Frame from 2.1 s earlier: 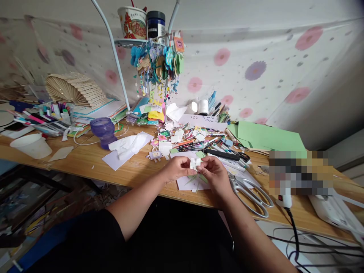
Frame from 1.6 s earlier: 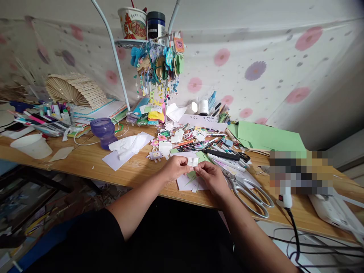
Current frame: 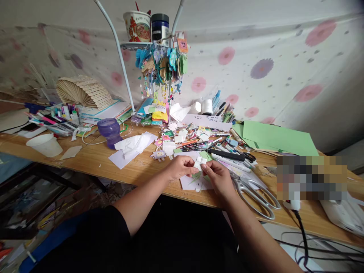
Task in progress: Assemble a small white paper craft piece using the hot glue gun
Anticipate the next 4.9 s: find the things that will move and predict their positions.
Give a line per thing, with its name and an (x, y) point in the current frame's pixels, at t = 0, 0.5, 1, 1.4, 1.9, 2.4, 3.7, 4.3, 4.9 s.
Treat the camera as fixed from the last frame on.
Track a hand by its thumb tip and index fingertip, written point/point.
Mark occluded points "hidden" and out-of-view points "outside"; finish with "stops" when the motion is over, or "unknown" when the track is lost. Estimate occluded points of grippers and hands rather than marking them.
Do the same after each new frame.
white hot glue gun: (293, 190) (293, 190) (301, 187) (243, 194) (237, 189) (235, 189) (227, 183) (243, 185) (234, 189)
left hand: (200, 170)/(193, 170) (200, 166)/(192, 167) (199, 166)/(195, 165) (198, 165)/(195, 163) (199, 166)/(198, 165) (199, 166)/(195, 166) (192, 166)/(185, 164) (196, 164)/(191, 163) (195, 162)/(191, 161)
right hand: (202, 165)/(203, 171) (307, 209)/(316, 202) (280, 198)/(279, 197) (229, 203)/(224, 198) (223, 199)/(223, 198) (222, 200)/(222, 197) (219, 192)/(215, 198) (230, 191)/(224, 193) (220, 196)/(216, 194)

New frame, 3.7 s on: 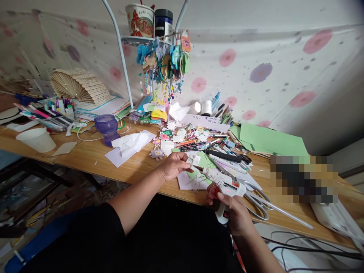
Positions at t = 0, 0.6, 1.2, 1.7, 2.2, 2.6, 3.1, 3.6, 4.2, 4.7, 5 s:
small white paper craft piece: (193, 159) (195, 159) (196, 158) (197, 162) (196, 158) (196, 158) (197, 161) (198, 162) (197, 163) (197, 164) (198, 166)
white hot glue gun: (227, 184) (241, 186) (232, 190) (228, 189) (235, 189) (226, 184) (245, 186) (245, 192) (240, 192) stops
left hand: (191, 166)/(184, 164) (195, 164)/(190, 163) (194, 162)/(190, 161) (196, 166)/(193, 163) (194, 163)/(188, 162) (193, 163)/(187, 163) (194, 164)/(190, 163) stops
right hand: (217, 193)/(213, 198) (227, 192)/(221, 194) (218, 197)/(214, 195) (216, 196)/(213, 194) (218, 195)/(212, 192) (214, 192)/(209, 196) (231, 192)/(225, 196) (228, 199)/(225, 196) (225, 199)/(225, 199) (226, 198)/(222, 201) (226, 197)/(221, 202)

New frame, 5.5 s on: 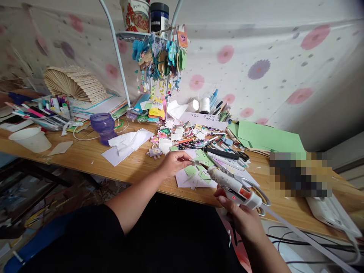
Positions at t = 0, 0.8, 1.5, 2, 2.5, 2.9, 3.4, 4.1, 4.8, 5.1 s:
small white paper craft piece: (196, 162) (197, 165) (198, 163) (195, 161) (191, 154) (193, 154) (191, 156) (192, 158) (195, 158) (197, 157)
white hot glue gun: (237, 190) (224, 188) (224, 187) (227, 187) (227, 187) (292, 178) (285, 184) (289, 187) stops
left hand: (195, 164)/(192, 162) (194, 164)/(194, 163) (194, 166)/(191, 165) (193, 162)/(188, 161) (189, 155)/(186, 155) (190, 154)/(186, 154) (189, 156)/(185, 155) (189, 158)/(186, 155) (193, 164)/(191, 157) (191, 157)/(189, 154)
right hand: (220, 196)/(217, 195) (211, 194)/(210, 192) (210, 193)/(209, 190) (213, 192)/(212, 188) (220, 192)/(218, 190) (276, 181)/(278, 188) (285, 190)/(290, 194) (195, 165)/(199, 152) (197, 164)/(200, 153) (199, 163)/(202, 152)

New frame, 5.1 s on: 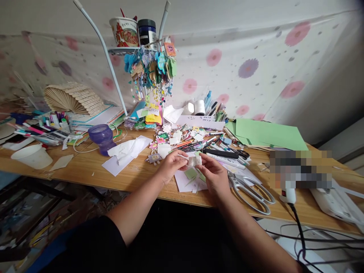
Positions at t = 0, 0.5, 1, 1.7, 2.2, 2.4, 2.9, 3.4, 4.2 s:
small white paper craft piece: (195, 160) (192, 159) (186, 152) (185, 151) (186, 152) (186, 151) (152, 159) (146, 168) (152, 176)
white hot glue gun: (289, 184) (289, 184) (289, 184) (289, 184) (284, 174) (286, 173) (276, 181) stops
left hand: (189, 161)/(187, 157) (187, 160)/(185, 161) (183, 154)/(180, 156) (183, 153)/(180, 156) (183, 154)/(180, 156) (182, 153)/(180, 156) (148, 159)/(146, 162) (140, 167)/(139, 171) (142, 179)/(147, 179)
right hand: (198, 166)/(200, 154) (197, 166)/(200, 151) (202, 161)/(202, 156) (297, 185)/(306, 184) (272, 180)/(280, 180) (280, 182)/(287, 180) (229, 194)/(227, 188) (215, 193)/(214, 187) (213, 194)/(213, 187)

